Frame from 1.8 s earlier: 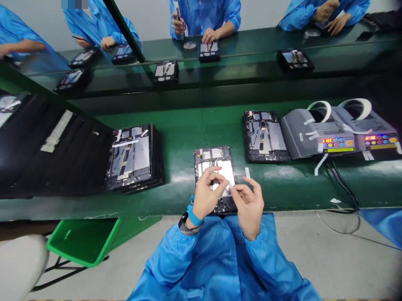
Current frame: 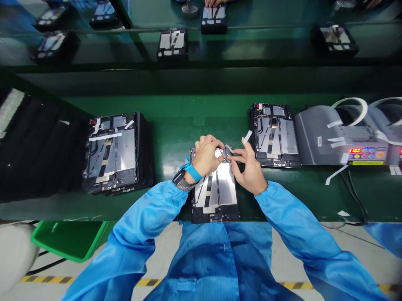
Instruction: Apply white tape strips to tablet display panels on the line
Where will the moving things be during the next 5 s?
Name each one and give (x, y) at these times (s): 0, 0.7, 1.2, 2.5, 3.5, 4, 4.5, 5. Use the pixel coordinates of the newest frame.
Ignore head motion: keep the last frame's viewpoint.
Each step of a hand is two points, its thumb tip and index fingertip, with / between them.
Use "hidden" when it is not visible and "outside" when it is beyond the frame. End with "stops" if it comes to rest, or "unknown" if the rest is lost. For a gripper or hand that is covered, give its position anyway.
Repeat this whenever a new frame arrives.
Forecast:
short white tape strip: (248, 135) (223, 128) (219, 127) (217, 130) (222, 127) (236, 113) (229, 152) (230, 153)
left hand: (223, 156)/(223, 150) (223, 157)/(220, 139) stops
right hand: (234, 162)/(242, 137) (228, 160)/(219, 135) (228, 157)/(217, 134) (231, 157)/(217, 138) (231, 155)/(224, 133) (231, 148)/(234, 123) (231, 171)/(221, 157) (233, 174)/(228, 157)

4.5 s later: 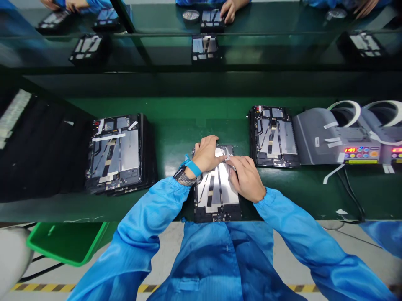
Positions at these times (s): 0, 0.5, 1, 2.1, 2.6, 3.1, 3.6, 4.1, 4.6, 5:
short white tape strip: (231, 151) (232, 153) (236, 147) (194, 144) (192, 139) (192, 138) (192, 145) (194, 142) (194, 145) (191, 142)
left hand: (224, 156)/(220, 139) (225, 156)/(220, 139) (225, 159)/(220, 140) (199, 164)/(199, 160) (197, 163)/(198, 163) (198, 162)/(198, 162) (198, 162)/(199, 162) (197, 162)/(194, 159) (195, 164)/(195, 161) (195, 164)/(197, 164)
right hand: (233, 170)/(224, 156) (235, 173)/(230, 157) (237, 167)/(232, 151) (205, 163)/(196, 151) (204, 154)/(196, 148) (203, 153)/(196, 146) (202, 157)/(195, 153) (205, 158)/(196, 150) (204, 158)/(193, 152) (204, 157)/(192, 149)

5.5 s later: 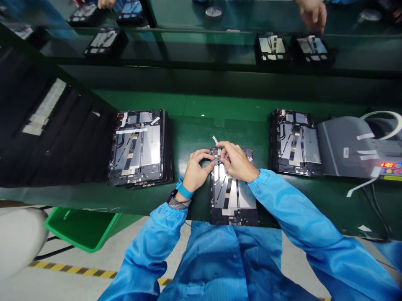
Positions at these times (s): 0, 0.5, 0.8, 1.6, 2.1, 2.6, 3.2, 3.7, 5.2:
short white tape strip: (215, 140) (215, 138) (216, 139) (218, 149) (219, 149) (219, 148) (219, 149) (219, 149) (216, 158)
left hand: (212, 163)/(214, 159) (213, 162)/(213, 158) (213, 162)/(215, 151) (213, 161)/(210, 149) (214, 173)/(219, 163) (212, 170)/(217, 162) (211, 176)/(218, 164) (213, 176)/(219, 167) (212, 174)/(218, 164)
right hand: (224, 159)/(214, 148) (225, 159)/(215, 147) (224, 160)/(216, 147) (227, 164)/(216, 151) (225, 164)/(215, 150) (225, 163)/(216, 150) (224, 164)/(216, 151) (225, 165)/(216, 152) (224, 164)/(220, 161)

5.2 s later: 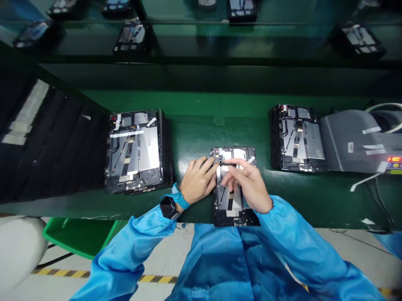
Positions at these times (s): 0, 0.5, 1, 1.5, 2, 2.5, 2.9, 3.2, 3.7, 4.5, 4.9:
left hand: (214, 174)/(219, 164) (213, 175)/(221, 164) (209, 174)/(220, 163) (209, 174)/(221, 164) (210, 173)/(221, 167) (210, 172)/(221, 166) (208, 171)/(220, 167) (208, 170)/(220, 166) (209, 170)/(221, 166) (209, 169)/(222, 166) (204, 167)/(222, 164)

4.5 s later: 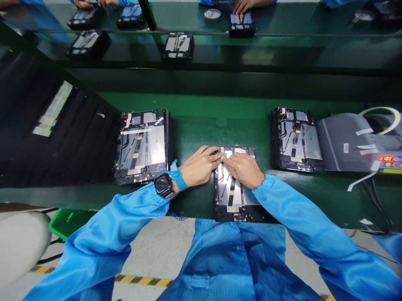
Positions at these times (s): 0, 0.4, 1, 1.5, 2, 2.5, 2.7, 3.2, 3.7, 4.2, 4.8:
left hand: (212, 166)/(223, 164) (207, 164)/(224, 162) (215, 169)/(229, 156) (212, 159)/(211, 149) (215, 159)/(214, 150) (217, 160)/(219, 158) stops
right hand: (226, 163)/(224, 164) (229, 169)/(221, 161) (361, 187)/(353, 193) (354, 188)/(351, 192) (289, 184)/(285, 183) (228, 155)/(227, 158) (227, 154)/(228, 158) (229, 152)/(229, 156) (228, 152)/(229, 156) (229, 152)/(229, 156) (228, 164)/(223, 162)

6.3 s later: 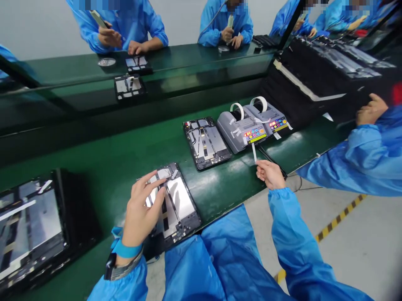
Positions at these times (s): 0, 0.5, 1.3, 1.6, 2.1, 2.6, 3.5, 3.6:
long white tape strip: (254, 154) (226, 171) (144, 221) (142, 214) (153, 194) stops
left hand: (164, 190)/(167, 182) (154, 203)/(163, 198) (137, 222)/(144, 221) (139, 215)/(141, 218) (144, 203)/(145, 203) (143, 203)/(143, 204) (147, 200)/(139, 203) (147, 199)/(137, 202)

